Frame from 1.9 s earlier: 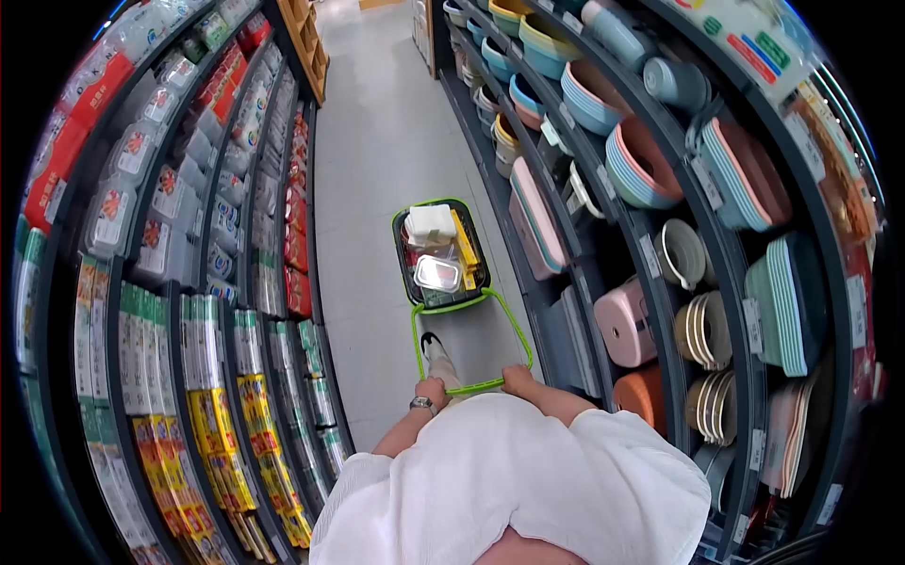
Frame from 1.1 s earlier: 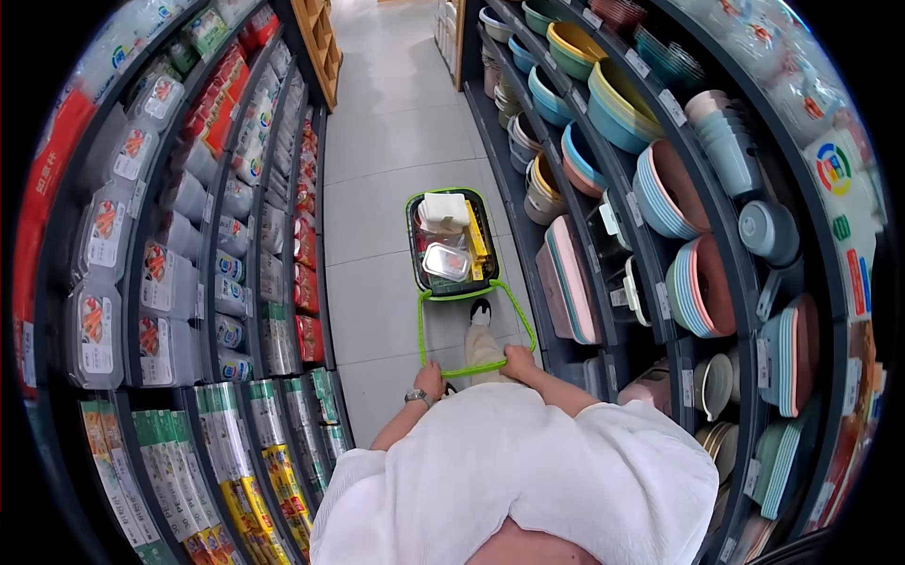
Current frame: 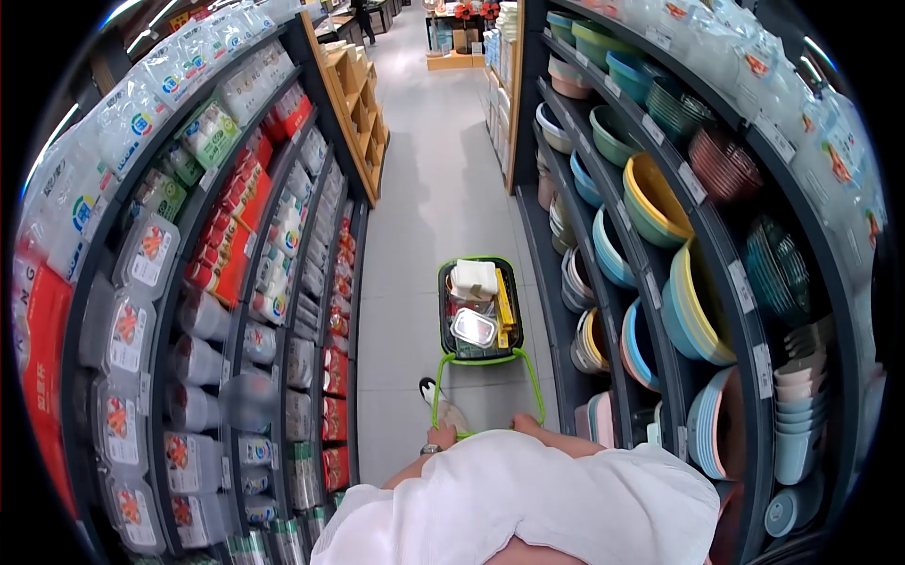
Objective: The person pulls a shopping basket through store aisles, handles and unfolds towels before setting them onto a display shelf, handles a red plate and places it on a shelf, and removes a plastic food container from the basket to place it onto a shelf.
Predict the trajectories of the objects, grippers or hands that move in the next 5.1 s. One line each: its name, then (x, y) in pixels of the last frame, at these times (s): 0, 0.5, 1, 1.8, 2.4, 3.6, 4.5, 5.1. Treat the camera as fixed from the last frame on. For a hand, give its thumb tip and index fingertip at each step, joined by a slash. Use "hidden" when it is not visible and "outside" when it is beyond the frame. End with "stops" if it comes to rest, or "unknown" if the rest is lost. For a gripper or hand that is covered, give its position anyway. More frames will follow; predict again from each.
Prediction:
green and black shopping basket: (479, 311) (445, 242) (436, 196) (444, 146) (442, 129) (475, 115) (472, 96) (444, 86)
left hand: (454, 434)/(450, 431) (415, 332)/(416, 329) (393, 259)/(394, 244) (391, 166)/(397, 156) (387, 127)/(394, 120) (434, 104)/(436, 105) (443, 84)/(446, 85) (431, 75)/(433, 76)
right hand: (507, 433)/(510, 429) (475, 340)/(481, 337) (425, 272)/(434, 271) (392, 175)/(397, 181) (416, 139)/(417, 145) (417, 134)/(418, 138) (421, 92)/(422, 95) (416, 78)/(415, 82)

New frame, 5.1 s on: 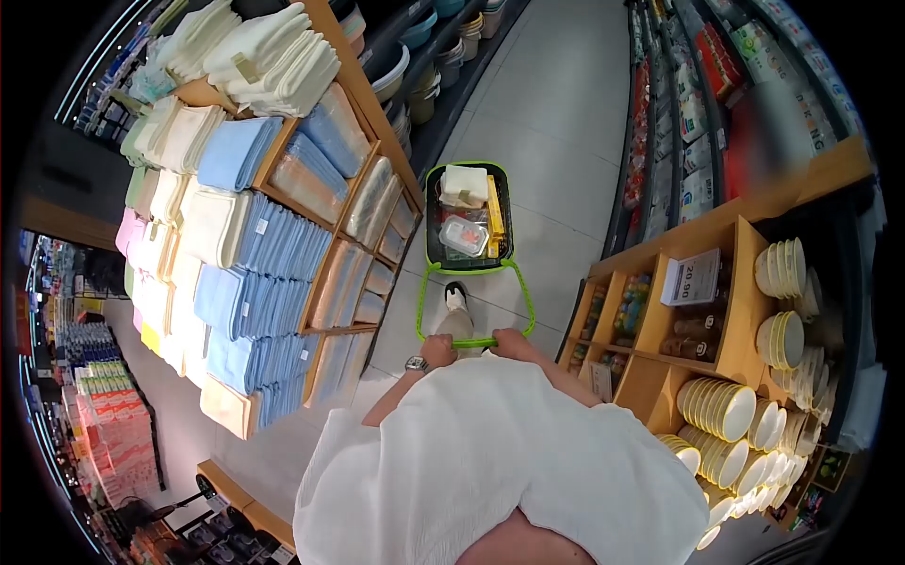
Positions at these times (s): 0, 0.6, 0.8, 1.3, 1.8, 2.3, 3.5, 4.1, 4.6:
green and black shopping basket: (470, 218) (462, 273) (445, 292) (412, 343) (410, 353) (405, 354) (410, 342) (418, 332) (421, 332)
left hand: (453, 346)/(448, 341) (420, 403)/(417, 399) (392, 412)/(388, 406) (346, 446)/(345, 442) (348, 471)/(343, 468) (363, 465)/(359, 463) (337, 380)/(335, 368) (369, 314)/(364, 303) (389, 293)/(389, 279)
right hand: (493, 349)/(498, 342) (466, 407)/(472, 399) (432, 423)/(442, 415) (388, 464)/(399, 455) (394, 480)/(398, 473) (399, 486)/(411, 475) (385, 416)/(401, 410) (437, 333)/(459, 326) (451, 312)/(470, 305)

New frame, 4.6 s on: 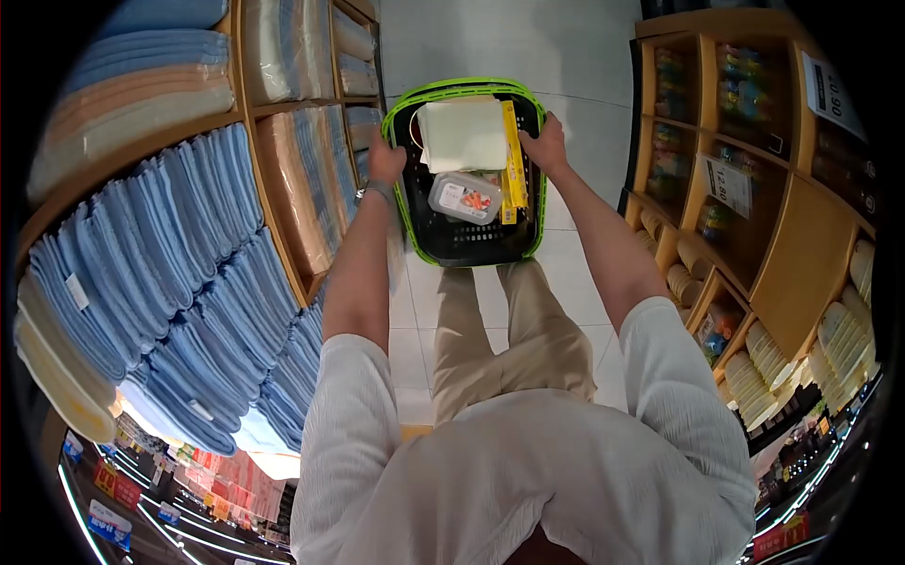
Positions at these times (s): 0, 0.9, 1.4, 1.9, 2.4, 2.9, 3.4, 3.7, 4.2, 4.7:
green and black shopping basket: (467, 174) (456, 227) stops
cream folded towel: (464, 136) (480, 164) (522, 300) (450, 432) (340, 564) outside outside outside (265, 559) (224, 533)
left hand: (398, 146)/(386, 127) (471, 184)/(456, 186) (481, 347)/(485, 338) (404, 475)/(405, 455) outside/(322, 557) outside outside outside outside/(262, 561) (234, 559)/(216, 542)
right hand: (519, 133)/(543, 112) (513, 168)/(512, 170) (580, 311)/(563, 299) (529, 447)/(512, 417) outside outside outside outside outside (251, 560)/(238, 547)

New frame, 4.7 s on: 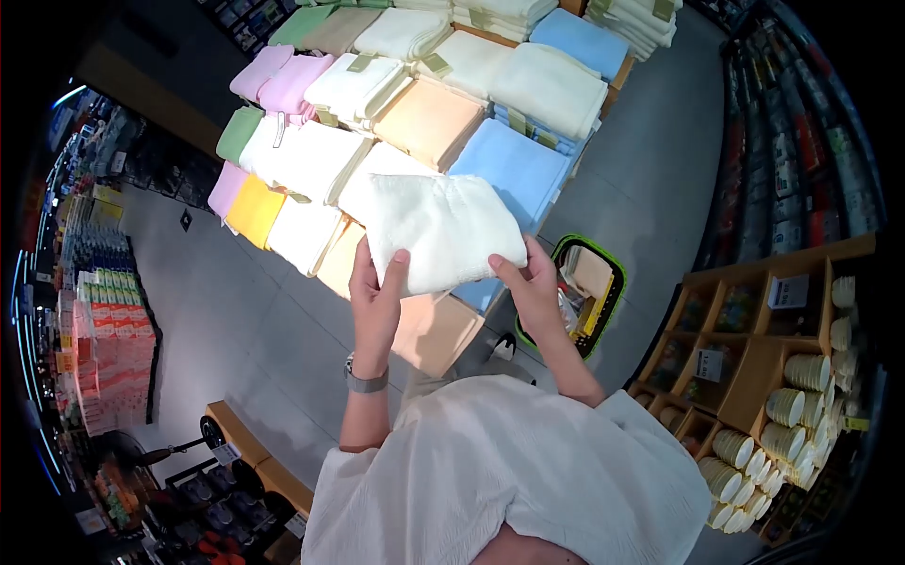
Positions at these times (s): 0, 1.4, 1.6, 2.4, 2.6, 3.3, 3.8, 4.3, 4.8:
cream folded towel: (441, 232) (469, 52) (468, 49) (464, 55) stops
left hand: (405, 251)/(394, 226) (436, 52)/(428, 39) (433, 50)/(427, 39) (370, 142)/(378, 138) (362, 238)/(371, 229) (449, 391)/(460, 389) (554, 383)/(553, 382) (571, 323)/(568, 328) (576, 280)/(572, 271)
right hand: (492, 257)/(496, 239) (471, 65)/(493, 69) (472, 64)/(488, 70) (463, 187)/(470, 194) (536, 336)/(531, 341) (485, 441)/(485, 447) (568, 399)/(560, 406) (595, 335)/(592, 341) (601, 295)/(606, 291)

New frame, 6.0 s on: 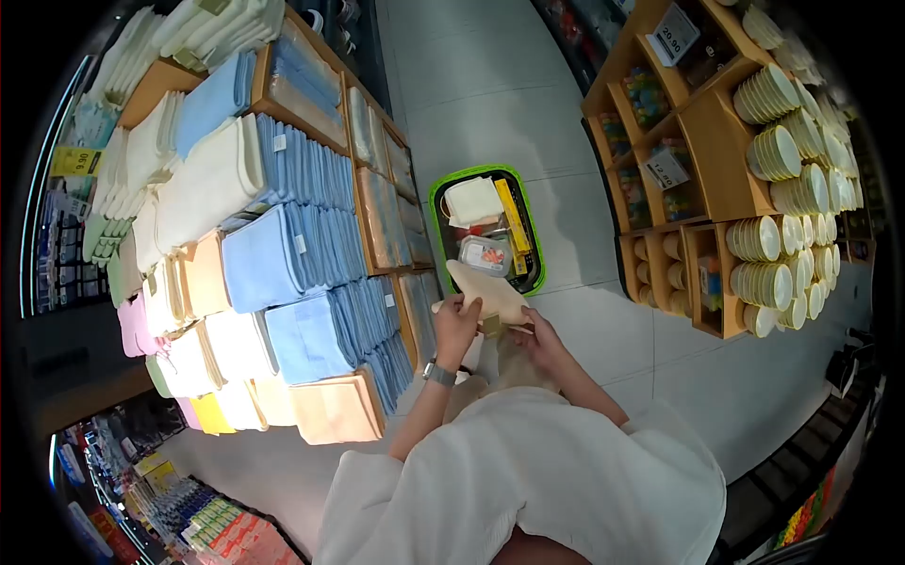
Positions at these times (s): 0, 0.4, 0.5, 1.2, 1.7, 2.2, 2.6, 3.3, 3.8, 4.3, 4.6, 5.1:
peach folded towel: (488, 295) (434, 394) (420, 417) (366, 491) (349, 475) (282, 493) (311, 441) (314, 453) (316, 443) (295, 423) (231, 392) (182, 289)
left hand: (480, 301)/(470, 302) (395, 396)/(395, 386) (374, 426)/(370, 405) (316, 500)/(303, 468) (301, 490)/(288, 465) (257, 520)/(242, 495) (291, 475)/(267, 436) (292, 481)/(276, 466) (275, 456)/(263, 446) (277, 448)/(271, 428) (208, 411)/(214, 394) (168, 320)/(165, 308)
right hand: (526, 310)/(515, 313) (473, 399)/(465, 385) (458, 426)/(457, 413) (387, 517)/(402, 511) (362, 494)/(382, 482) (319, 532)/(333, 525) (334, 472)/(327, 436) (341, 463)/(322, 433) (322, 429)/(322, 405) (305, 422)/(310, 410) (234, 403)/(240, 399) (188, 313)/(200, 302)

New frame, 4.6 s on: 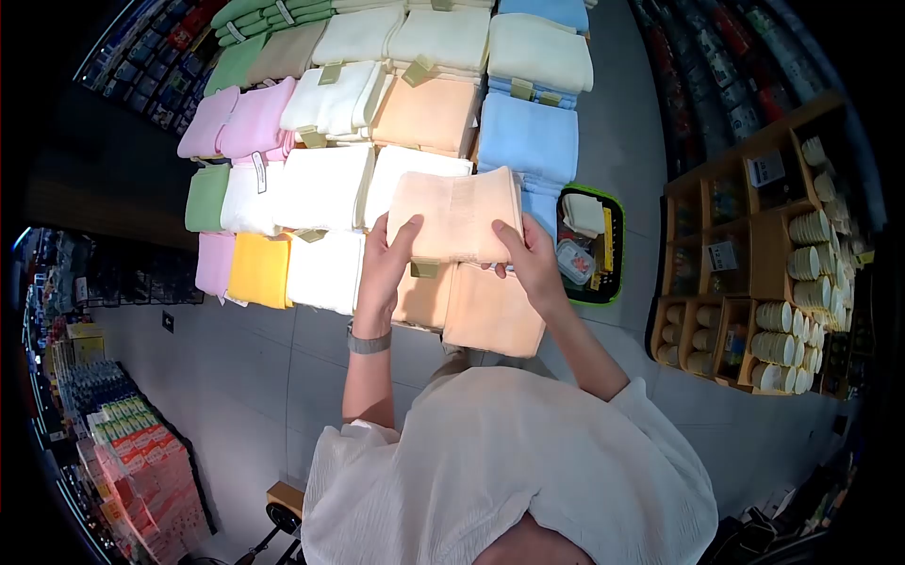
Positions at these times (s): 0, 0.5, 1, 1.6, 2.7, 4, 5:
peach folded towel: (454, 218) (422, 92) (420, 106) (429, 110) stops
cream folded towel: (584, 215) (584, 215) (584, 215) (584, 215) (584, 215) (584, 215) (620, 223)
left hand: (420, 218)/(417, 210) (387, 102)/(372, 94) (384, 113)/(381, 110) (385, 134)/(371, 124) (620, 349)/(616, 346) (582, 241)/(579, 241) (615, 233)/(611, 234)
right hand: (500, 222)/(494, 225) (446, 111)/(453, 117) (445, 123)/(465, 107) (449, 151)/(477, 125) (615, 397)/(609, 401) (626, 290)/(622, 295) (630, 258)/(626, 263)

